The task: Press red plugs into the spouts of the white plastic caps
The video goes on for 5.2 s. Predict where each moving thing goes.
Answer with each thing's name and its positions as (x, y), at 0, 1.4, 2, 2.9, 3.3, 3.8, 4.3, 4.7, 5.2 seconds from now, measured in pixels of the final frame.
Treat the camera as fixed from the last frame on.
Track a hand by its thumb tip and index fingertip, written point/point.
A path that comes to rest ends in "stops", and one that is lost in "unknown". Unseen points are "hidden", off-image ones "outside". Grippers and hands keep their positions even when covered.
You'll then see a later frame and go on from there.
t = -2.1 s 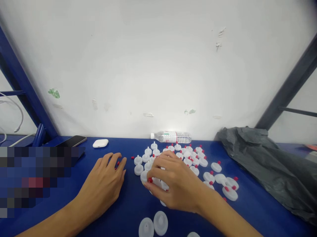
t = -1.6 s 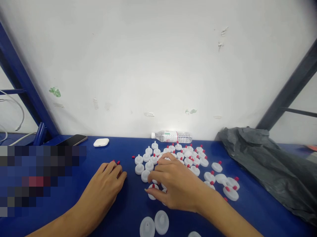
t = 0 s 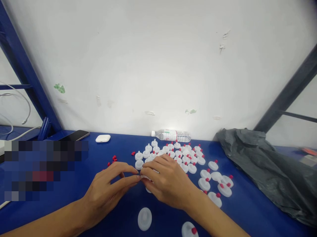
white plastic spout cap: (145, 219) (145, 219) (145, 219) (141, 207) (143, 180) (147, 171) (146, 174) (142, 171) (132, 188)
small red plug: (140, 178) (164, 157) hidden hidden hidden hidden hidden hidden hidden
small red plug: hidden hidden hidden hidden (132, 168) (139, 177) (140, 180) (138, 185) (138, 190)
left hand: (129, 178)/(140, 178) (131, 175)/(136, 178) (112, 163)/(117, 160) (126, 165)/(135, 155) (131, 167)/(133, 168) (134, 177)/(139, 175) (133, 181)/(140, 181) (134, 184)/(136, 167) (135, 197)/(145, 179)
right hand: (143, 177)/(142, 175) (160, 161)/(163, 161) (166, 198)/(163, 185) (143, 209)/(141, 204) (147, 181)/(145, 177) (147, 174)/(145, 166) (144, 177)/(143, 172) (146, 177)/(140, 177) (140, 191)/(135, 192)

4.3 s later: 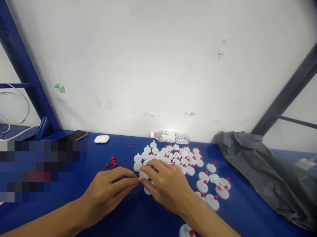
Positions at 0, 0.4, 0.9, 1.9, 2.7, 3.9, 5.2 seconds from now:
white plastic spout cap: (144, 176) (141, 173) (130, 190) (134, 206) stops
white plastic spout cap: hidden hidden hidden (144, 173) (141, 179) (131, 187) hidden
small red plug: (139, 182) (136, 187) (136, 191) (134, 199) stops
left hand: (131, 182)/(138, 182) (132, 185)/(135, 168) (133, 199)/(143, 181) (121, 166)/(131, 166) (130, 179)/(136, 174) (134, 200)/(139, 194) (123, 167)/(125, 159)
right hand: (143, 178)/(141, 173) (144, 178)/(138, 178) (138, 192)/(133, 193) (140, 181)/(141, 176) (141, 187)/(139, 184) (134, 196)/(132, 201) (140, 182)/(143, 180)

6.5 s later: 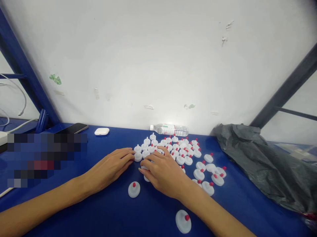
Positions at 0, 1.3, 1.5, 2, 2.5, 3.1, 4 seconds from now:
white plastic spout cap: (138, 157) (134, 164) (134, 164) (133, 162) (138, 168) (141, 166) (140, 166)
left hand: (130, 162)/(135, 160) (132, 163)/(134, 163) (132, 164)/(136, 162) (130, 163)/(135, 160) (128, 170)/(133, 167) (128, 162)/(136, 156) (130, 162)/(135, 159)
right hand: (141, 170)/(143, 169) (142, 170)/(142, 169) (143, 169)/(143, 169) (140, 170)/(143, 169) (135, 174)/(137, 163) (138, 173)/(141, 161) (138, 172)/(140, 161)

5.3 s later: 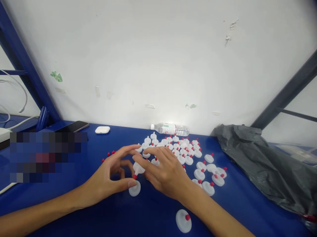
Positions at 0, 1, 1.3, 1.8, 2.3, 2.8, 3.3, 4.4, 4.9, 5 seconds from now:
white plastic spout cap: (139, 167) (132, 155) (131, 156) (135, 161) (133, 157) stops
white plastic spout cap: (146, 153) (146, 153) hidden hidden hidden hidden hidden (140, 164) stops
small red plug: (135, 176) hidden hidden hidden (134, 152) stops
small red plug: hidden hidden hidden hidden hidden hidden (129, 153) hidden (136, 167) (136, 167)
left hand: (138, 180)/(139, 147) (136, 164)/(137, 152) (136, 164)/(136, 154) (136, 164)/(138, 158) (118, 145)/(120, 147) (117, 153)/(117, 154) (127, 156)/(131, 153) (128, 167)/(134, 165) stops
right hand: (147, 164)/(134, 157) (148, 158)/(142, 150) (144, 163)/(141, 150) (144, 163)/(143, 152) (148, 158)/(145, 148) (147, 158)/(145, 149) (147, 163)/(138, 161) (139, 171)/(138, 170) (143, 169)/(136, 171) (143, 169)/(138, 173)

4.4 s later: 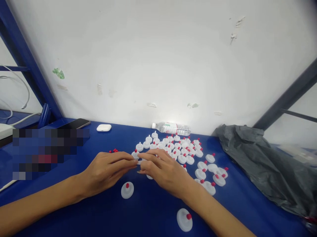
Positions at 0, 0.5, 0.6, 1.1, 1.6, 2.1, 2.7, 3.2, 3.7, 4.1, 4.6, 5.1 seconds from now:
white plastic spout cap: (142, 162) (143, 164) (144, 164) (139, 171) (138, 176) (137, 180) (137, 181) (146, 158) (147, 154) (147, 152) (147, 152) hidden
small red plug: hidden (139, 165) (139, 165) (134, 174) (133, 182) (132, 184) (133, 187) (137, 166) (147, 146) (149, 146) (149, 146) hidden
small red plug: hidden hidden hidden hidden hidden hidden hidden hidden hidden hidden (129, 157) (122, 145)
left hand: (130, 165)/(137, 164) (128, 167)/(139, 166) (129, 167)/(138, 165) (127, 172)/(138, 161) (125, 179)/(140, 165) (123, 178)/(140, 173) (125, 185)/(138, 175) (127, 171)/(140, 157) (133, 161)/(131, 156) (130, 158)/(131, 159) (130, 157)/(130, 158) (125, 146)/(124, 148)
right hand: (142, 169)/(140, 168) (145, 167)/(139, 169) (146, 167)/(141, 171) (143, 188)/(142, 191) (143, 187)/(143, 193) (142, 189)/(141, 193) (142, 195)/(140, 192) (144, 171)/(139, 173) (147, 162)/(144, 150) (145, 164)/(143, 147) (155, 151)/(150, 148) (153, 131)/(156, 128)

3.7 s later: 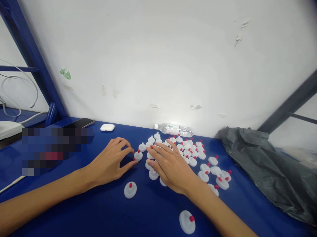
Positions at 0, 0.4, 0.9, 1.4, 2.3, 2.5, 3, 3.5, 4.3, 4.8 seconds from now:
white plastic spout cap: hidden hidden hidden (156, 135) (139, 138) (137, 138) (135, 135) (121, 140) (160, 136) (159, 138)
small red plug: hidden hidden (132, 157) (126, 145) (128, 141) (128, 141) (127, 137) (144, 134) (161, 131) (162, 134)
left hand: (136, 161)/(134, 156) (133, 158)/(134, 159) (133, 158)/(133, 158) (128, 146)/(128, 148) (128, 143)/(128, 142) (129, 143)/(128, 144) (127, 139)/(127, 141) (122, 142)/(130, 146) (119, 151)/(119, 152) (122, 148)/(122, 152)
right hand: (150, 163)/(147, 151) (149, 164)/(147, 148) (158, 151)/(154, 149) (156, 132)/(159, 128) (136, 143)/(136, 141) (135, 143)/(134, 142) (132, 139)/(131, 139) (121, 142)/(115, 144) (159, 133)/(161, 130) (167, 144)/(166, 143)

